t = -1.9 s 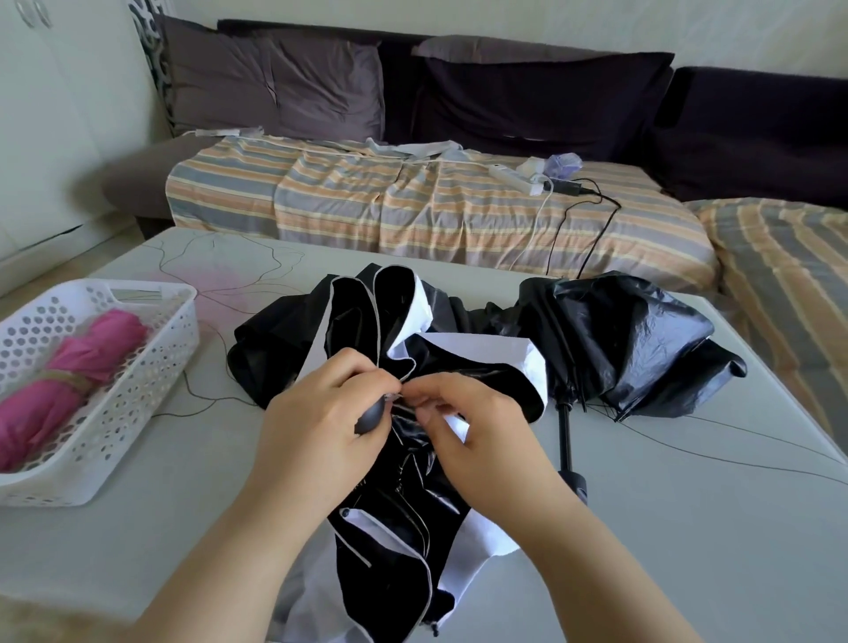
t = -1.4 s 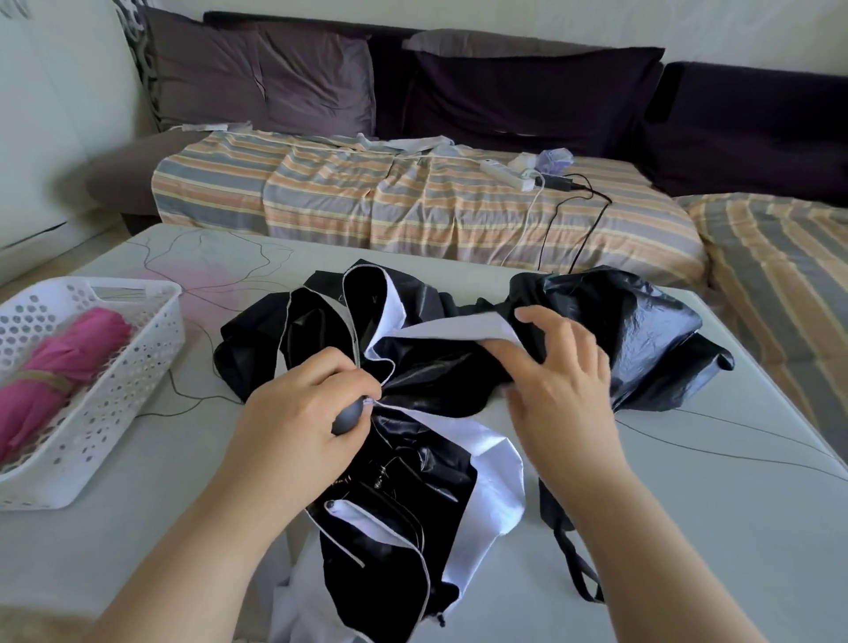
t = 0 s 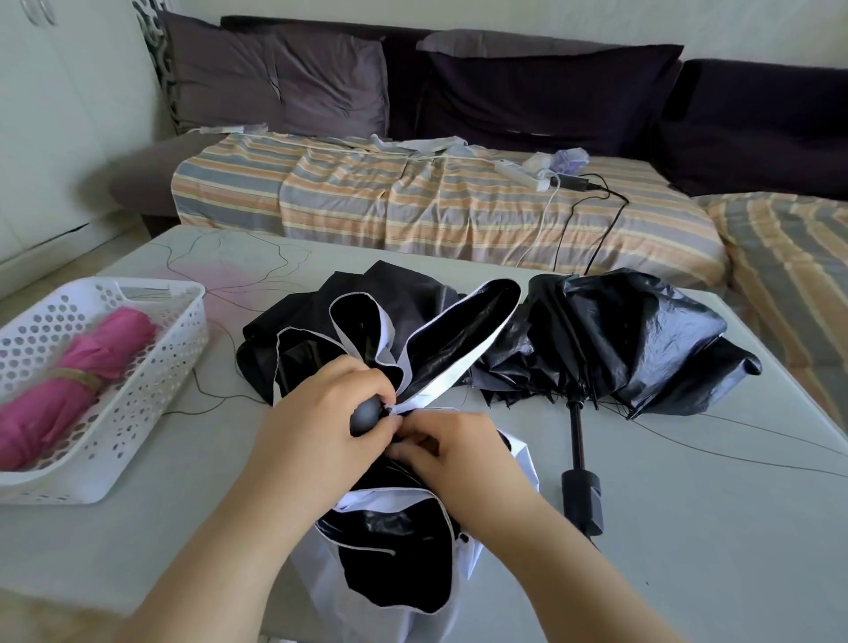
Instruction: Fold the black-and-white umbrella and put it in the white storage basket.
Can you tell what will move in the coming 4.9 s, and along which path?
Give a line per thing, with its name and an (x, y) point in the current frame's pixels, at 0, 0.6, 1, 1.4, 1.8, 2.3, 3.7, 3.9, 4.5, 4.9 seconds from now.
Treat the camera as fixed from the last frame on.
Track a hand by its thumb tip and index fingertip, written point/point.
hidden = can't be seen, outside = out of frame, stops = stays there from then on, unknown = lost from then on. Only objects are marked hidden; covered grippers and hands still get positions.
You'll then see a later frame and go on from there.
black-and-white umbrella: (395, 444) (414, 444) (418, 443) (401, 449) (402, 451) (412, 431) (401, 434) (405, 432) (394, 436) (396, 404)
left hand: (406, 420)/(392, 402) (383, 395)/(377, 396) (379, 395)/(379, 393) (401, 406)/(404, 398) (408, 416)/(414, 405) (373, 391)/(382, 393) (373, 384)/(373, 389) (377, 382)/(375, 389) (387, 388)/(387, 392) (369, 412)/(363, 417)
right hand: (386, 440)/(382, 448) (563, 425)/(615, 437) (454, 440)/(437, 410) (409, 400)/(410, 402) (409, 423)/(398, 420) (551, 387)/(556, 330) (569, 436)/(574, 434) (508, 428)/(528, 410) (402, 419)/(386, 393) (379, 439)/(374, 426)

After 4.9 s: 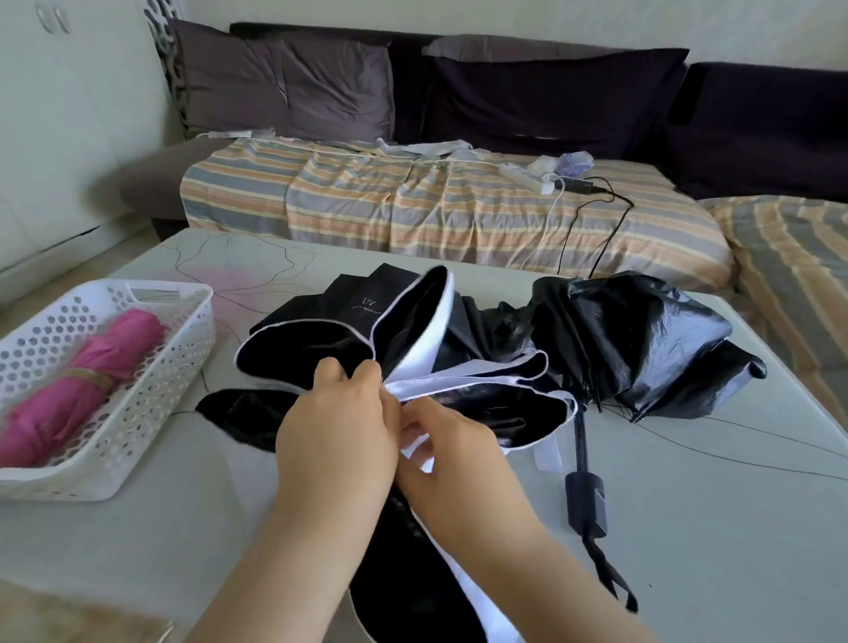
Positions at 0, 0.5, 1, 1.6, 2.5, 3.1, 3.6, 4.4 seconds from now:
black-and-white umbrella: (400, 404) (390, 418) (385, 423) (392, 417) (380, 432) (387, 417) (377, 434) (384, 444)
left hand: (374, 413)/(368, 417) (418, 423)/(395, 391) (388, 403)/(386, 420) (387, 400)/(403, 404) (361, 397)/(362, 400) (364, 378)/(364, 388) (406, 442)/(399, 390) (382, 433)/(391, 412)
right hand: (383, 438)/(379, 426) (395, 430)/(378, 416) (383, 430)/(386, 417) (393, 454)/(391, 468) (492, 425)/(495, 436) (349, 471)/(356, 453) (393, 440)/(397, 391) (420, 421)/(436, 420)

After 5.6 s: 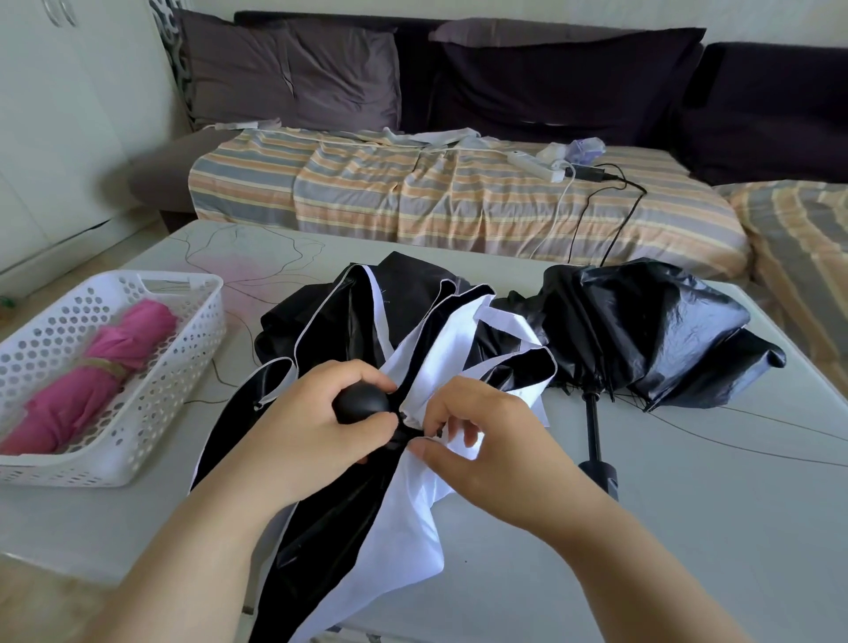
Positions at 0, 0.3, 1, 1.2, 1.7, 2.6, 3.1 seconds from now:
black-and-white umbrella: (395, 444) (394, 445) (391, 444) (394, 444) (396, 446) (407, 434) (474, 348)
left hand: (395, 416)/(403, 389) (396, 395)/(403, 387) (381, 367)/(408, 381) (411, 382)/(417, 390) (385, 367)/(381, 397) (406, 407)/(415, 397) (482, 474)/(495, 470)
right hand: (407, 443)/(426, 444) (411, 446)/(405, 400) (422, 407)/(401, 358) (425, 405)/(393, 343) (404, 423)/(402, 409) (427, 387)/(386, 465) (455, 376)/(419, 419)

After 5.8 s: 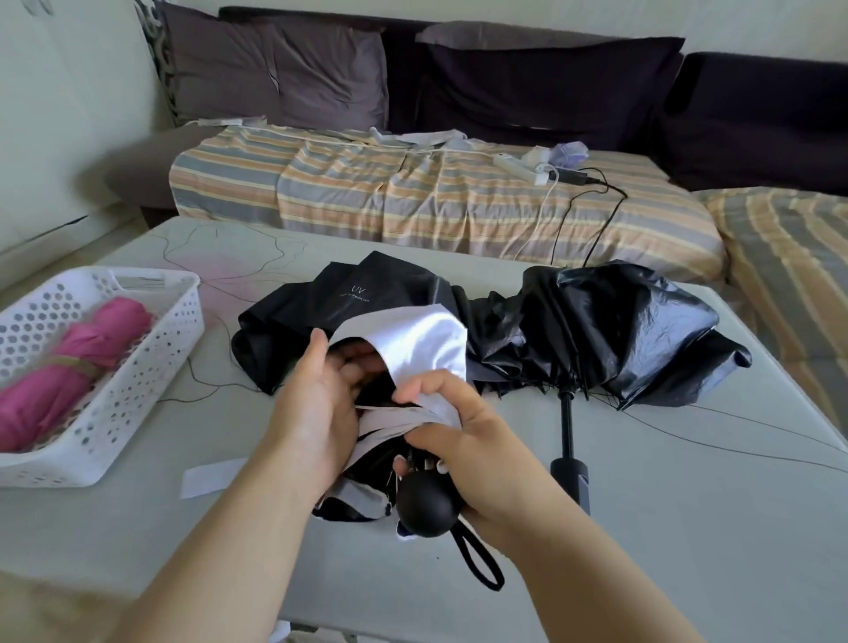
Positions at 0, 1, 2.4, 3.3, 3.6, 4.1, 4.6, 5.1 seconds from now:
black-and-white umbrella: (395, 414) (436, 355) (435, 338) (451, 325) (457, 325) (483, 322) (489, 311) (473, 313)
left hand: (337, 322)/(395, 345) (375, 364)/(385, 371) (421, 421)/(412, 410) (476, 438)/(470, 400) (481, 449)/(477, 403) (489, 457)/(485, 407) (497, 452)/(474, 450) (471, 445)/(458, 444)
right hand: (400, 434)/(394, 404) (445, 383)/(473, 378) (443, 384)/(456, 378) (458, 364)/(467, 360) (471, 347)/(464, 357) (473, 368)/(489, 371) (473, 364)/(497, 376) (459, 366)/(470, 372)

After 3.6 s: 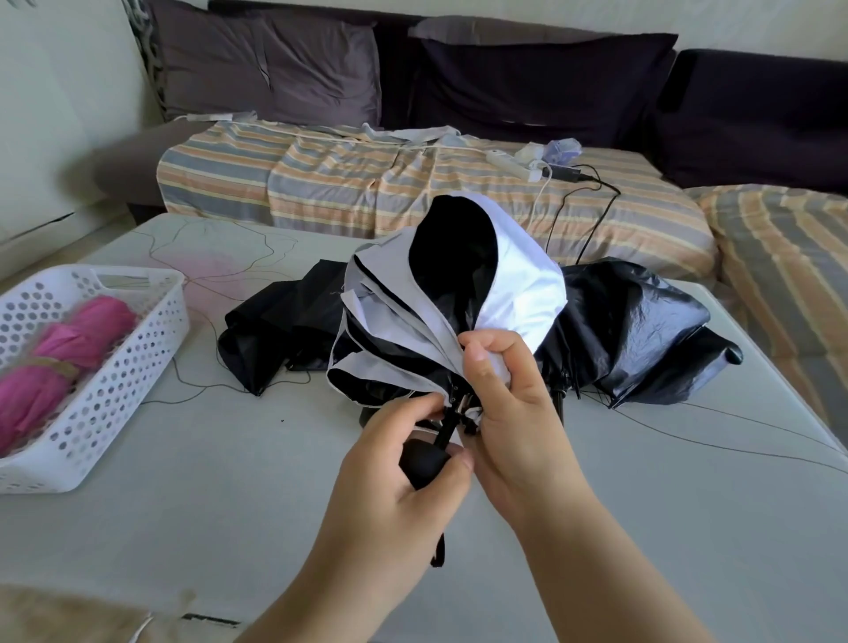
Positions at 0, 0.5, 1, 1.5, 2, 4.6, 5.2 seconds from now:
black-and-white umbrella: (444, 325) (471, 322) (476, 310) (460, 313) (418, 332) (403, 394) (391, 424)
left hand: (468, 452)/(464, 405) (477, 459)/(472, 409) (484, 455)/(461, 452) (456, 449)/(445, 447) (431, 394)/(454, 424) (376, 415)/(379, 376) (367, 444)/(372, 401)
right hand: (459, 347)/(451, 357) (461, 369)/(476, 371) (461, 364)/(484, 377) (446, 367)/(456, 373) (431, 382)/(402, 324) (436, 426)/(430, 378) (475, 458)/(471, 450)

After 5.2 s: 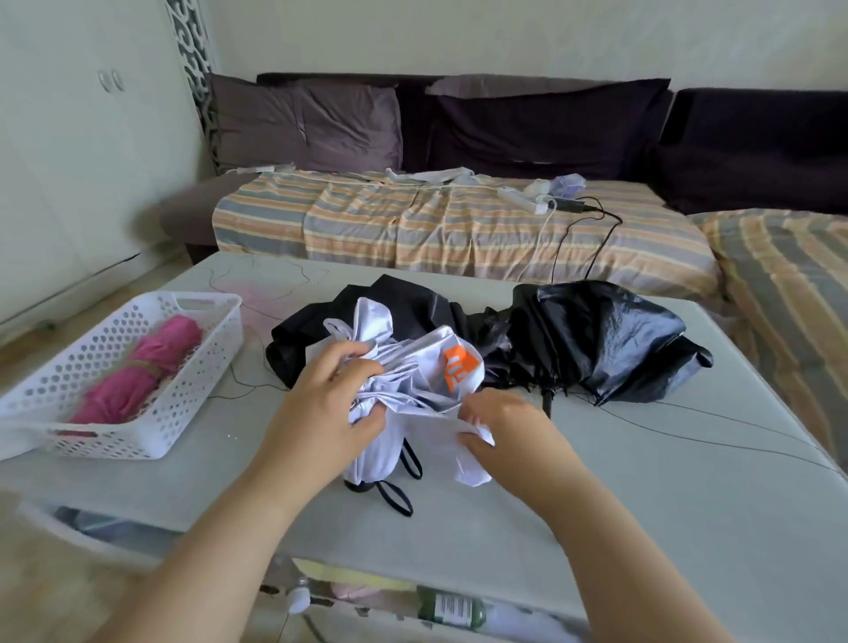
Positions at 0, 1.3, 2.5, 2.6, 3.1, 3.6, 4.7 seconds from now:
black-and-white umbrella: (398, 395) (402, 407) (373, 411) (373, 415) (380, 410) (379, 407) (387, 409)
left hand: (379, 405)/(383, 375) (404, 394)/(402, 389) (360, 382)/(366, 380) (364, 385)/(367, 386) (363, 386)/(367, 386) (364, 375)/(361, 383) (373, 392)/(371, 385)
right hand: (462, 424)/(459, 420) (410, 426)/(420, 420) (456, 426)/(468, 440) (475, 416)/(496, 434) (518, 421)/(520, 412) (520, 413)/(547, 423) (522, 425)/(520, 396)

